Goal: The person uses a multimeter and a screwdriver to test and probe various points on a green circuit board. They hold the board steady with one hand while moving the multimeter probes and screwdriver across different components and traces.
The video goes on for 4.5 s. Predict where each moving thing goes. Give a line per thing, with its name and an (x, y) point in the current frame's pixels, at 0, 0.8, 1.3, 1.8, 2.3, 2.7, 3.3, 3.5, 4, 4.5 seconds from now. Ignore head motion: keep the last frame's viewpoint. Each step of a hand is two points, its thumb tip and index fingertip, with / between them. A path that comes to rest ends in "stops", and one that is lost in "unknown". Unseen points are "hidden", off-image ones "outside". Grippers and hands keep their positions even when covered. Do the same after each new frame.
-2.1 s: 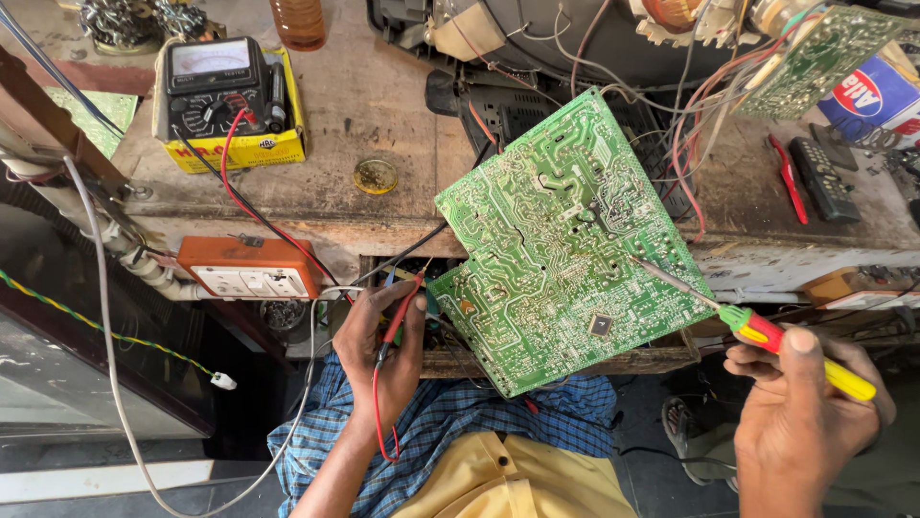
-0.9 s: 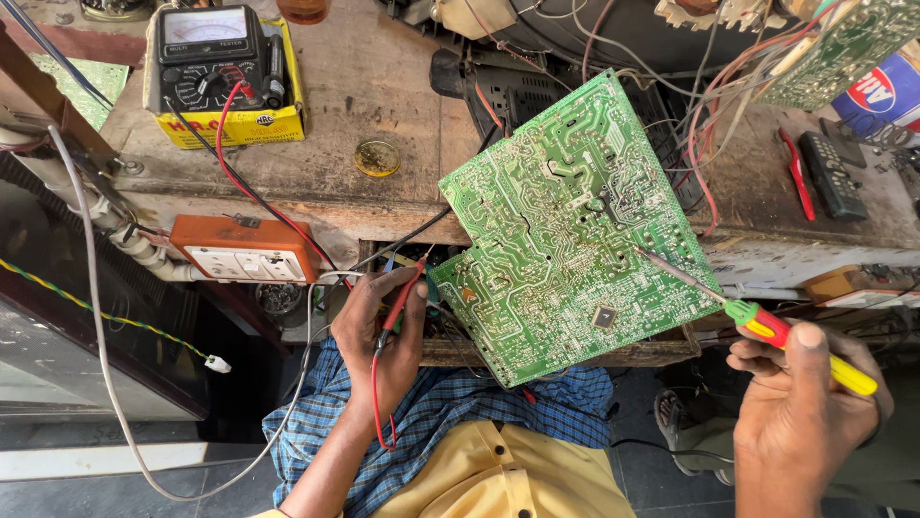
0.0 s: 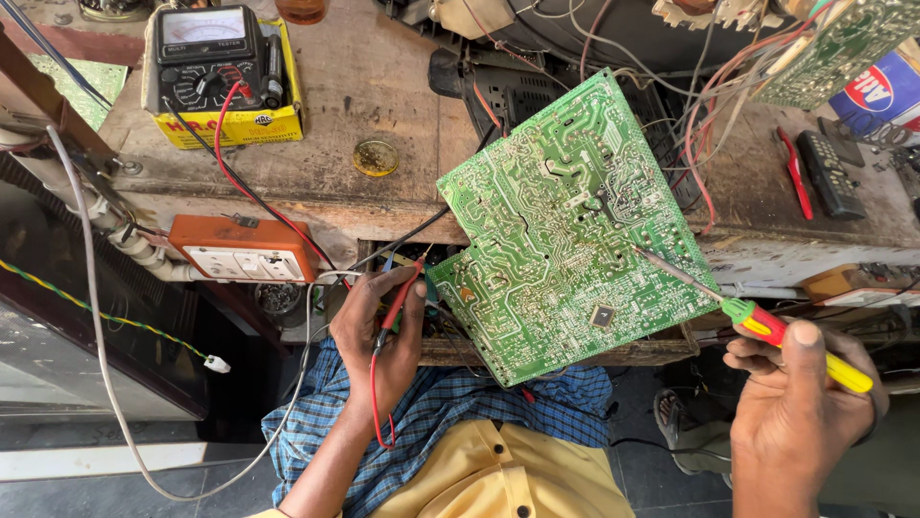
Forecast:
soldering iron with red and yellow handle: (749, 317) (748, 315) (752, 315) (754, 316) (739, 321) (721, 320) stops
right hand: (803, 334)/(785, 344) (804, 334)/(783, 348) (806, 337)/(790, 348) (809, 341)/(792, 350) (793, 342)/(778, 351) (769, 337)/(759, 347) (761, 340)/(761, 343) stops

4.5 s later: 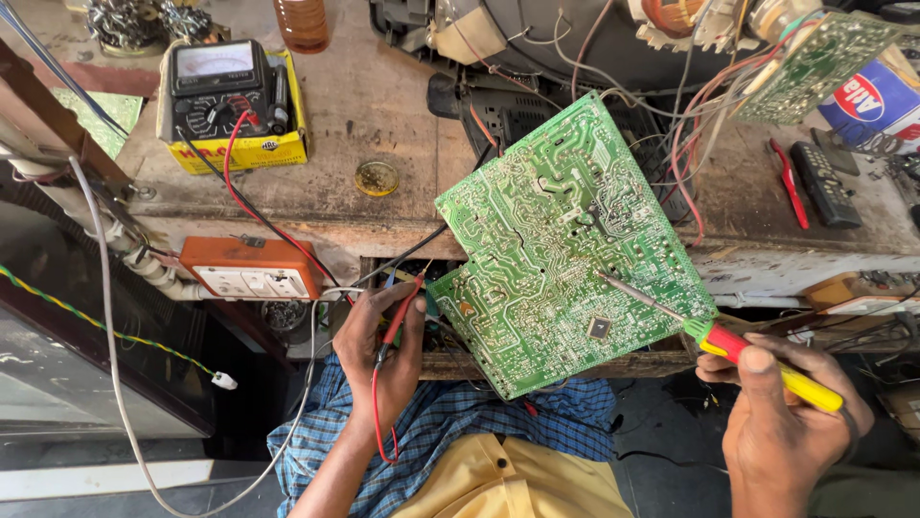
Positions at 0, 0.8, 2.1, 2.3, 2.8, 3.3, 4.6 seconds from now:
soldering iron with red and yellow handle: (713, 335) (715, 337) (717, 326) (717, 327) (717, 330) (721, 329) (729, 300)
right hand: (754, 353)/(756, 349) (759, 354)/(757, 350) (771, 342)/(755, 347) (769, 342)/(755, 349) (768, 341)/(754, 349) (773, 345)/(758, 354) (778, 322)/(767, 331)

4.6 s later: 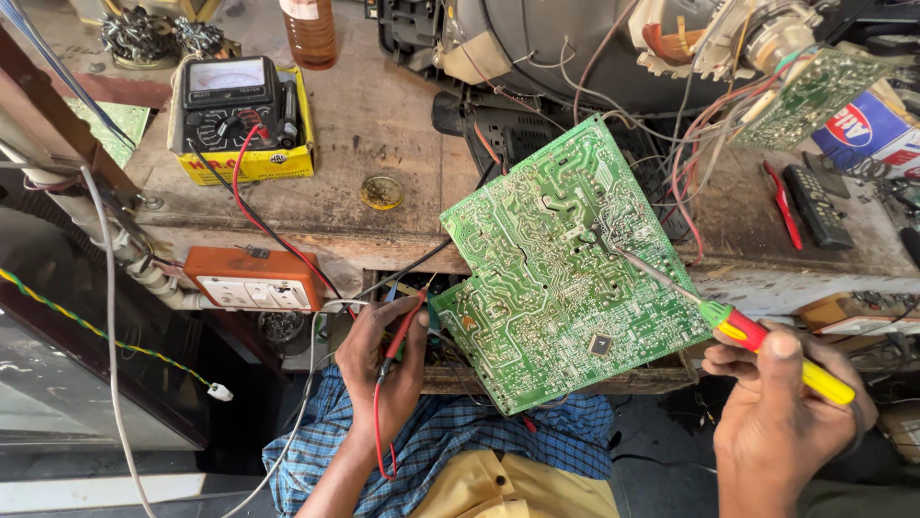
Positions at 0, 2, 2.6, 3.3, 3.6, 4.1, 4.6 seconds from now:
right hand: (778, 344)/(766, 352) (764, 330)/(757, 341) (764, 336)/(760, 348) (763, 330)/(757, 340) (765, 333)/(760, 343) (765, 337)/(764, 349) (781, 351)/(775, 364)

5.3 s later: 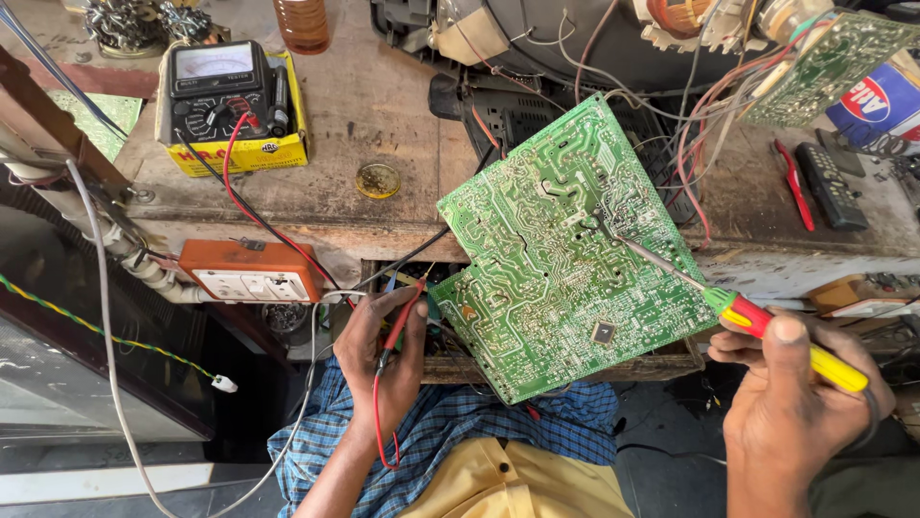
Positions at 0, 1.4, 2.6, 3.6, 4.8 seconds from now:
soldering iron with red and yellow handle: (733, 307) (731, 309) (769, 320) (762, 322) outside
red multimeter probe: (401, 321) (399, 322) (398, 324) (395, 320) (350, 217)
left hand: (423, 303)/(412, 289) (422, 305)/(412, 291) (421, 305)/(411, 292) (420, 303)/(409, 289) (388, 211)/(388, 188)
right hand: (783, 327)/(778, 333) (781, 331)/(773, 339) (821, 351)/(803, 357) (814, 347)/(802, 348) outside

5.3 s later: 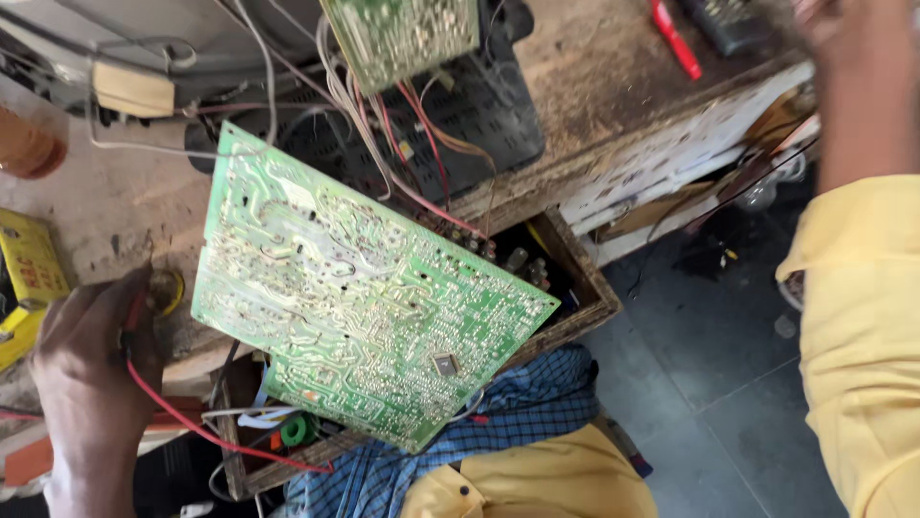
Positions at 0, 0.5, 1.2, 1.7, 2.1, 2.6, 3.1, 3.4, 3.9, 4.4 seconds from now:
red multimeter probe: (135, 314) (294, 446) stops
large green circuit board: (359, 295) (359, 295) (371, 293) (361, 331) (400, 341) (394, 344) (382, 342) (340, 334) (377, 325) (403, 327)
wooden tool drawer: (410, 367) (410, 367) (410, 367) (423, 381) (451, 414) (440, 418) stops
left hand: (139, 317)/(142, 279) (92, 344)/(105, 291) (387, 494)/(353, 489) outside outside outside (346, 507)/outside (352, 500)/(323, 514) (355, 515)/(347, 482) (350, 504)/(353, 481)

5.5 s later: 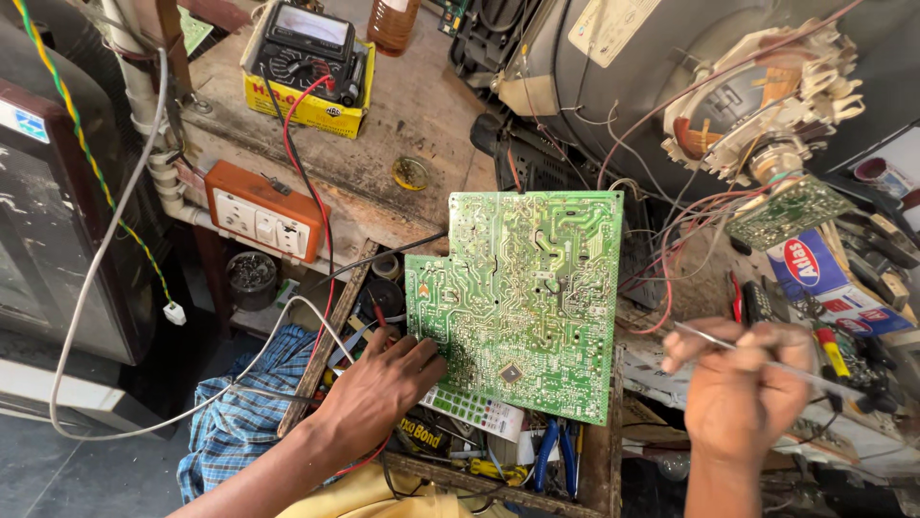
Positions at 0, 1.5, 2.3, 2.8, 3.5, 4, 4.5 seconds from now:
thin metal tool: (769, 361) (756, 438) (726, 330) (714, 325) (712, 317) (717, 318) (720, 317)
left hand: (411, 383)/(432, 370) (614, 419)/(608, 413) (584, 444)/(605, 427) (576, 443)/(604, 430) (577, 429)/(616, 417) stops
right hand: (747, 353)/(742, 351) (682, 437)/(677, 415) (657, 327)/(660, 310) (642, 324)/(644, 309) (640, 318)/(637, 301) stops

